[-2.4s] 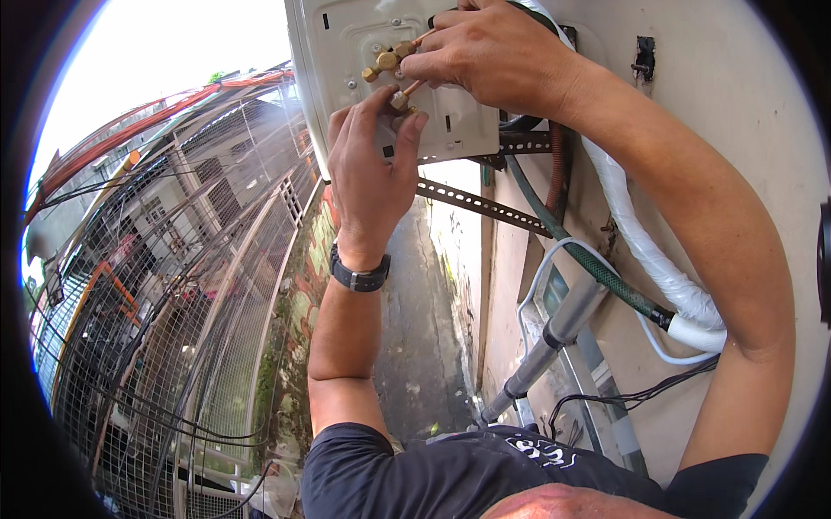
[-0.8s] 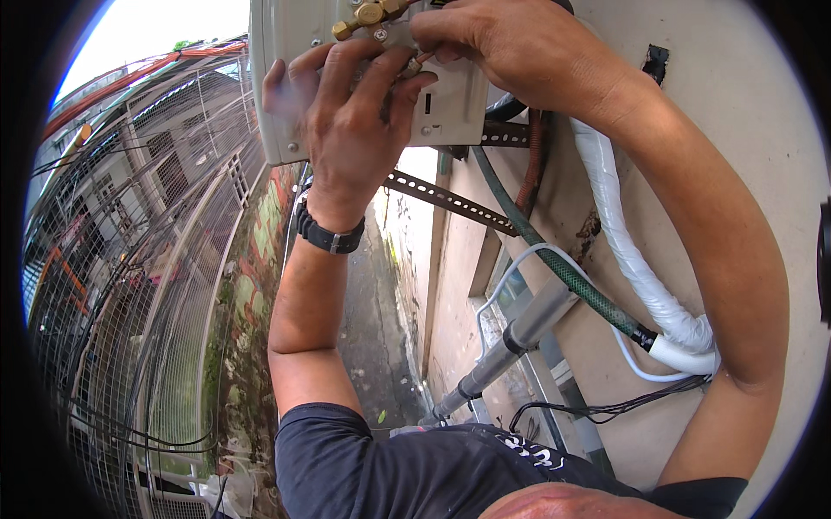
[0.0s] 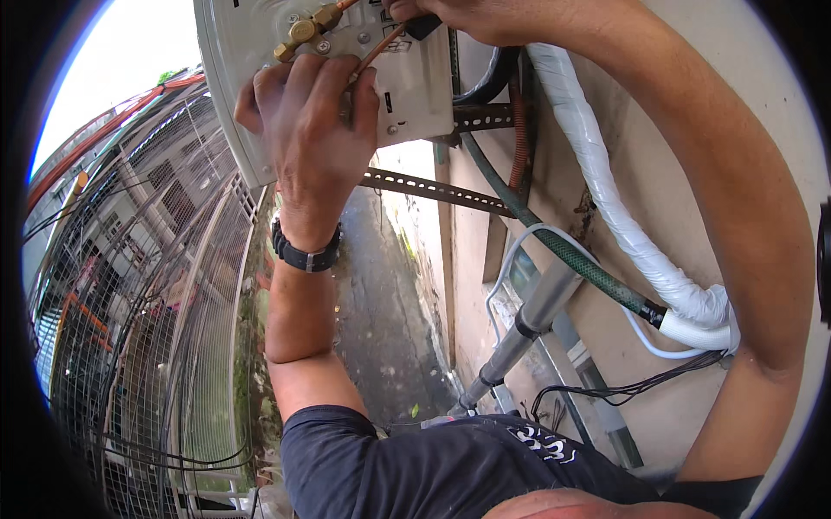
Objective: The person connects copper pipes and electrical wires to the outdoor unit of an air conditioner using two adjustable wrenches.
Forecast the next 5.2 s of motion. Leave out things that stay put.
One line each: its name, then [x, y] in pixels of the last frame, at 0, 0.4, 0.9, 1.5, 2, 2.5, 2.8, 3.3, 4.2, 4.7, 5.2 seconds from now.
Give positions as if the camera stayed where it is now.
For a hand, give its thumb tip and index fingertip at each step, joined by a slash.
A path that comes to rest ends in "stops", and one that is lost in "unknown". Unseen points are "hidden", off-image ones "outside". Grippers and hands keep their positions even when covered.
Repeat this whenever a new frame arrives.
thin copper pipe with black insulation: [390, 38] [399, 37] [388, 49] [405, 33] [398, 36] [400, 31] [398, 40] [380, 57] [392, 54] [391, 51] hidden
small brass flare nut: hidden hidden hidden hidden hidden hidden hidden [363, 74] [372, 65] stops
left hand: [370, 76]/[353, 70] [388, 59]/[363, 63] [387, 61]/[364, 66] [397, 53]/[360, 66] [380, 61]/[388, 48] [399, 50]/[362, 61] [387, 67]/[362, 65] [380, 81]/[357, 62] [372, 78]/[358, 72] [371, 84]/[354, 72] [374, 84]/[357, 78]
right hand: [418, 6]/[404, 13] [443, 11]/[423, 8] [413, 7]/outside [419, 13]/[447, 4] [410, 9]/outside [420, 10]/[464, 9] [441, 4]/outside [397, 46]/[394, 28] [405, 50]/[401, 39] [404, 37]/[403, 32] [406, 46]/[394, 34]

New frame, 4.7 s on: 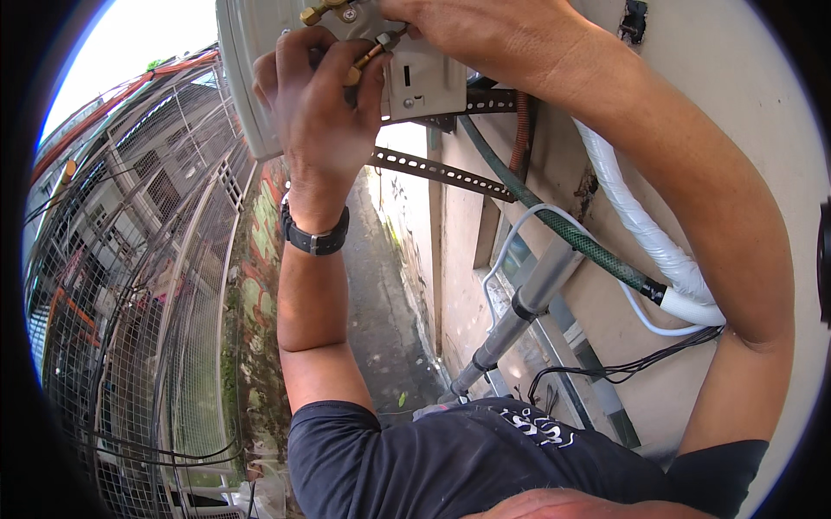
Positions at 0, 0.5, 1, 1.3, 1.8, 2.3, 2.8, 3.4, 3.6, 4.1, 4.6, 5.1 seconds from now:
small brass flare nut: [387, 40] [389, 41] [390, 46] [384, 51] [372, 56] [376, 55] [369, 55] [368, 53] [373, 56] [370, 57] [370, 58] [366, 65]
left hand: [381, 61]/[364, 48] [384, 61]/[367, 54] [382, 71]/[365, 46] [379, 78]/[344, 44] [374, 91]/[337, 57] [364, 95]/[335, 59] [370, 90]/[336, 52] [380, 81]/[344, 41] [385, 70]/[357, 50] [385, 61]/[359, 50] [386, 60]/[362, 51] [352, 106]/[316, 63]
right hand: [416, 16]/[415, 12] [419, 25]/[407, 13] [411, 45]/[391, 22] [399, 55]/[379, 30] [391, 58]/[371, 34] [382, 67]/[364, 40] [394, 53]/[377, 35] [389, 49]/[377, 30] [413, 20]/[417, 6] [422, 18]/[421, 8] [416, 29]/[399, 15] [371, 55]/[348, 38]

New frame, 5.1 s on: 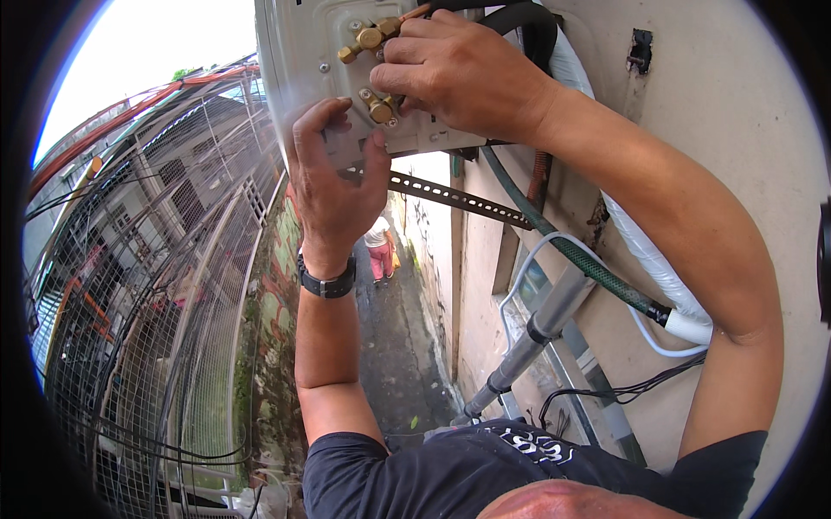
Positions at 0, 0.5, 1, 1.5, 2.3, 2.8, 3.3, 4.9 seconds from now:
left hand: [382, 139]/[350, 99] [404, 246]/[398, 242] [383, 158]/[355, 139] [400, 116]/[375, 101] [366, 83]/[344, 60] [384, 28]/[368, 14] [367, 26]/[361, 19] [464, 244]/[466, 236]
right hand: [399, 93]/[378, 76] [414, 101]/[398, 83] [410, 97]/[399, 80] [405, 95]/[386, 81] [405, 96]/[388, 83] [397, 96]/[378, 87] [382, 101]/[376, 89] [394, 93]/[397, 93]

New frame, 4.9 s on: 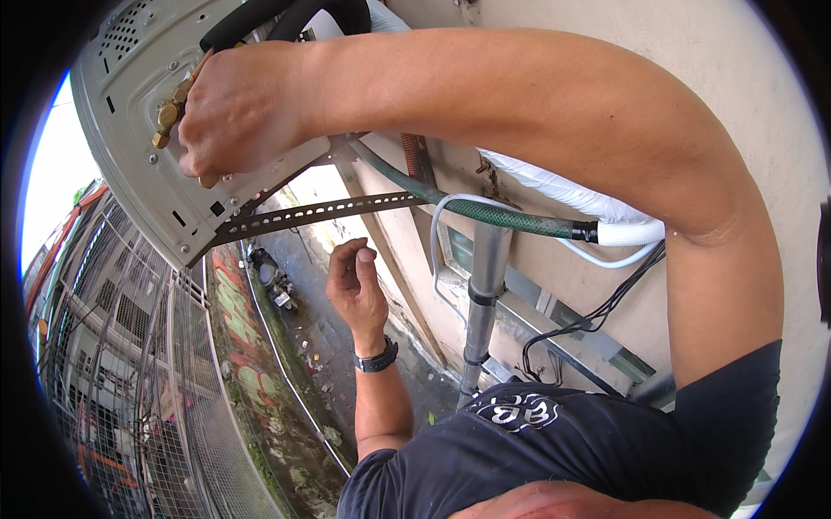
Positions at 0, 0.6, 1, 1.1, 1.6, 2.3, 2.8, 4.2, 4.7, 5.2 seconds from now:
white tape-wrapped pipe bundle: [539, 182] [539, 182] [539, 182] [539, 182] [539, 182] [468, 108] [442, 98] [435, 134] [445, 120] [437, 118]
left hand: [362, 250]/[363, 241] [397, 236]/[400, 229] [340, 134]/[343, 119] [341, 119]/[343, 105] [350, 107]/[354, 97] [362, 267]/[368, 262] unknown
right hand: [221, 147]/[226, 144] [224, 152]/[231, 136] [223, 156]/[215, 152] [228, 150]/[218, 147] [225, 157]/[221, 146] outside outside outside outside outside

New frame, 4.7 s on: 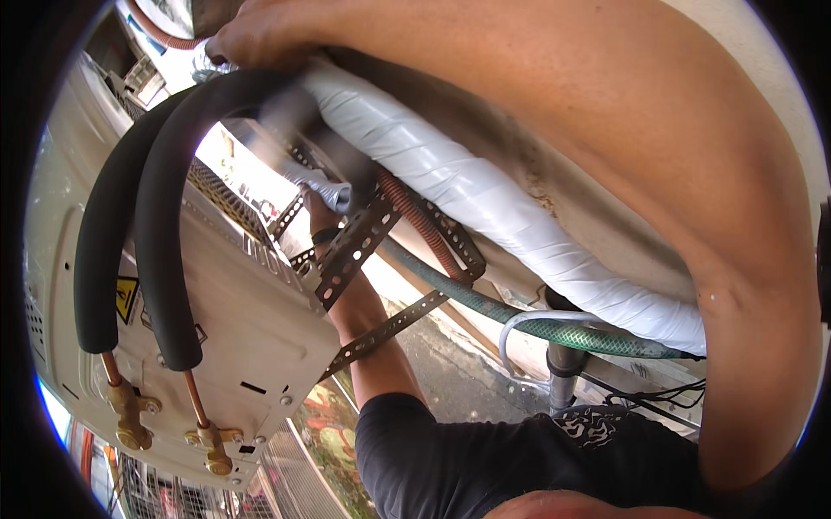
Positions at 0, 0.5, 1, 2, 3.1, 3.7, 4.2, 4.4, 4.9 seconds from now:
thin copper pipe with black insulation: [190, 379] [190, 379] [190, 379] [212, 298] [228, 246] [234, 252] [218, 291] [202, 283] [202, 314]
white tape-wrapped pipe bundle: [461, 182] [451, 176] [481, 173] [510, 167] [513, 139] [499, 150] [486, 182] [518, 198] [504, 199]
left hand: [304, 190]/[319, 184] [312, 206]/[326, 197] [424, 369]/[422, 361] [362, 131]/[324, 126] [339, 98]/[332, 122] [351, 128]/[312, 146] [427, 250]/[413, 229] [413, 241]/[409, 221] [466, 344]/[459, 330]
right hand: [249, 84]/[235, 79] [259, 81]/[223, 67] [288, 65]/[256, 63] [258, 97]/[245, 82] [262, 112]/[193, 97] [282, 119]/[228, 95] [300, 139]/[245, 96] [305, 120]/[253, 69] [339, 92]/[261, 62]

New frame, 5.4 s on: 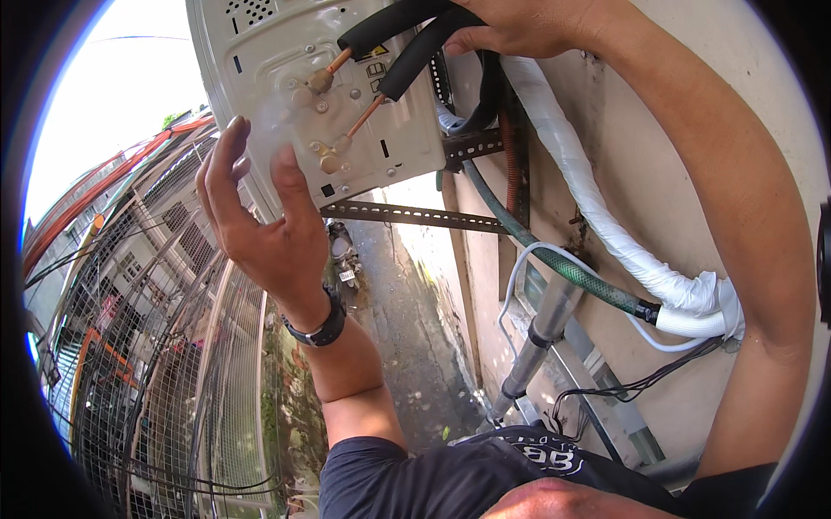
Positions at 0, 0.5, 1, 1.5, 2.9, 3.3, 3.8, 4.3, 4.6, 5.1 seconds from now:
thin copper pipe with black insulation: [377, 103] [365, 115] stops
white tape-wrapped pipe bundle: [571, 162] [577, 190] stops
silver adjustable wrench: hidden hidden hidden hidden [635, 502] [635, 502] [635, 502] [635, 503] outside outside
left hand: [285, 140]/[243, 124] [325, 90]/[303, 72] [509, 253]/[505, 237] [525, 346]/[542, 346] [598, 442]/[626, 425] [592, 441]/[620, 427] [592, 441]/[616, 426] [599, 442]/[625, 430] [605, 464]/[631, 445] [606, 456]/[634, 438]
right hand: [452, 41]/outside [482, 44]/outside unknown

